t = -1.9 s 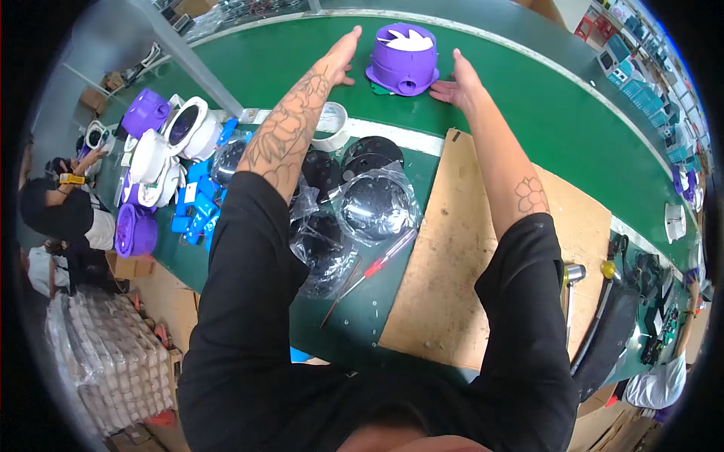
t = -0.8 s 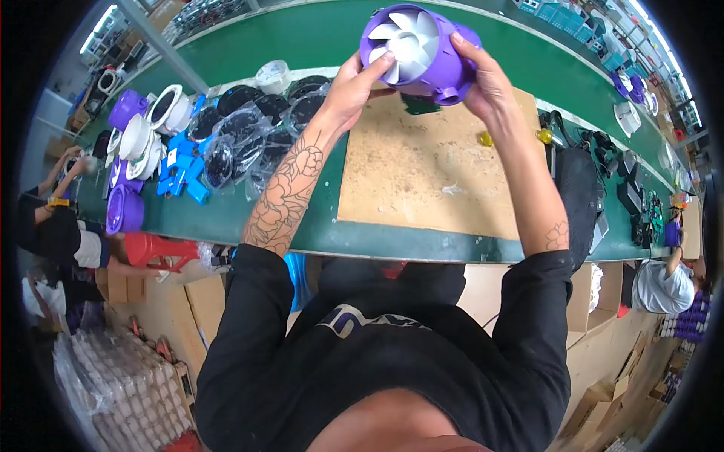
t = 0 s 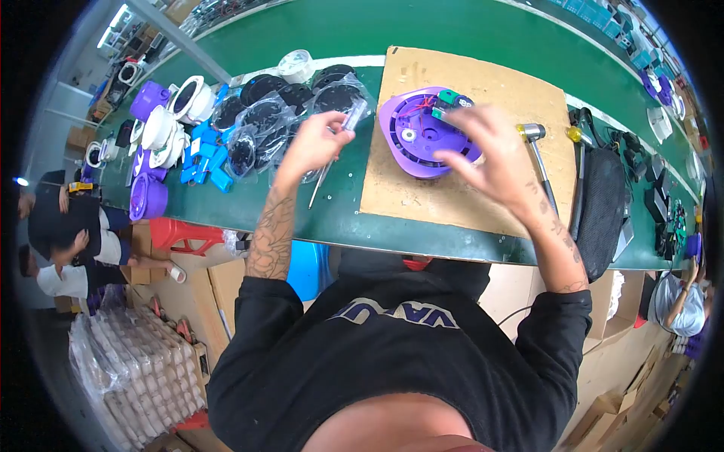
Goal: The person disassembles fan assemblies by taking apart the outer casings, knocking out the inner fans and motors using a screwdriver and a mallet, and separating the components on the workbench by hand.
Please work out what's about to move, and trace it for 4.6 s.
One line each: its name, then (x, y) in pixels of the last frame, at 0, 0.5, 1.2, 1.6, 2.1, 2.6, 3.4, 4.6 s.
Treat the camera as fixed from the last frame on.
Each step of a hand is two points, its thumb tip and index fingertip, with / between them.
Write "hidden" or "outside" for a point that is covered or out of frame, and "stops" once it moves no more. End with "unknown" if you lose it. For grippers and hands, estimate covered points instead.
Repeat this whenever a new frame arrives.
screwdriver with clear and red handle: (338, 142) (397, 107) (422, 103) (419, 107) (431, 108) (422, 109) (430, 111) (360, 151)
mallet with yellow and black head: (541, 165) (540, 163) (538, 160) (530, 160) (528, 168) (561, 129) (605, 37) (524, 158)
left hand: (353, 137)/(349, 125) (390, 97)/(380, 57) (426, 101)/(426, 72) (442, 107)/(439, 86) (448, 113)/(445, 93) (440, 110)/(437, 96) (444, 110)/(441, 92) (365, 151)/(354, 129)
right hand: (444, 162)/(450, 111) (436, 83)/(409, 53) (536, 181)/(547, 161) (527, 171)/(514, 177) (529, 184)/(519, 197) (562, 166)/(560, 163) (609, 106)/(609, 102) (468, 175)/(481, 126)

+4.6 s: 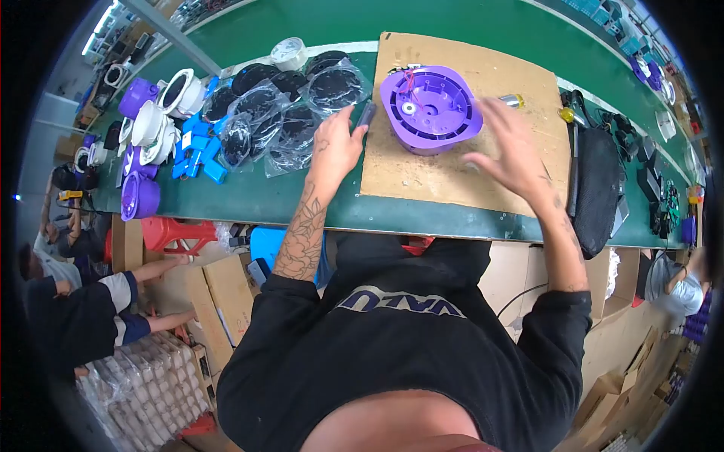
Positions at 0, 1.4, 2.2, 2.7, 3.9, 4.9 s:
purple outer fan casing: (430, 133) (430, 133) (430, 133) (430, 133) (398, 89) (411, 2)
purple motor base with wired circuit board: (431, 106) (440, 94) (450, 59) (424, 63) (401, 65) outside
white fan impeller: hidden (420, 128) (427, 126) (361, 147) (330, 149) (259, 122)
screwdriver with clear and red handle: (359, 133) (334, 139) stops
left hand: (364, 132)/(353, 111) (417, 131)/(415, 121) (417, 135)/(417, 129) (348, 161)/(346, 155) (336, 159)/(335, 156) (287, 140)/(285, 138)
right hand: (470, 151)/(482, 103) (434, 100)/(457, 92) (450, 65)/(472, 57) (415, 91)/(440, 67) (420, 91)/(438, 64) (437, 15)/outside

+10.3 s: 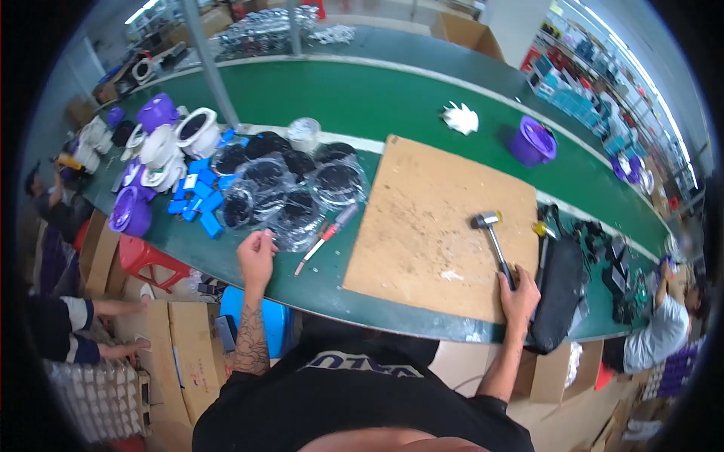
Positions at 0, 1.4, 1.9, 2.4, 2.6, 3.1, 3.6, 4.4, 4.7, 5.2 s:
right hand: (504, 275)/(518, 266) (515, 273)/(519, 275) (516, 272)/(518, 276) (506, 281)/(513, 275) (506, 281)/(513, 276) (513, 278)/(515, 275) (513, 280)/(514, 276) (515, 276)/(517, 275) (519, 273)/(520, 277) (521, 272)/(521, 281)

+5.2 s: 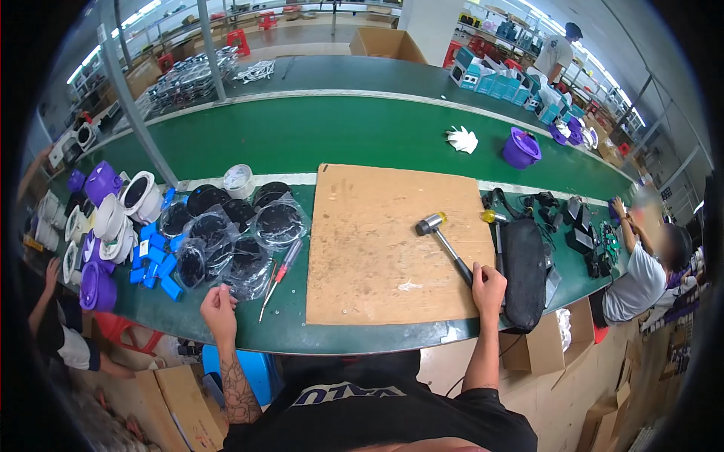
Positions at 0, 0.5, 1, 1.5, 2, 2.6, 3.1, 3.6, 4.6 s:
right hand: (478, 264)/(480, 272) (476, 270)/(481, 277) (470, 272)/(477, 277) (470, 269)/(477, 277) (472, 265)/(477, 274) (468, 269)/(475, 269) (450, 274)/(469, 276) unknown

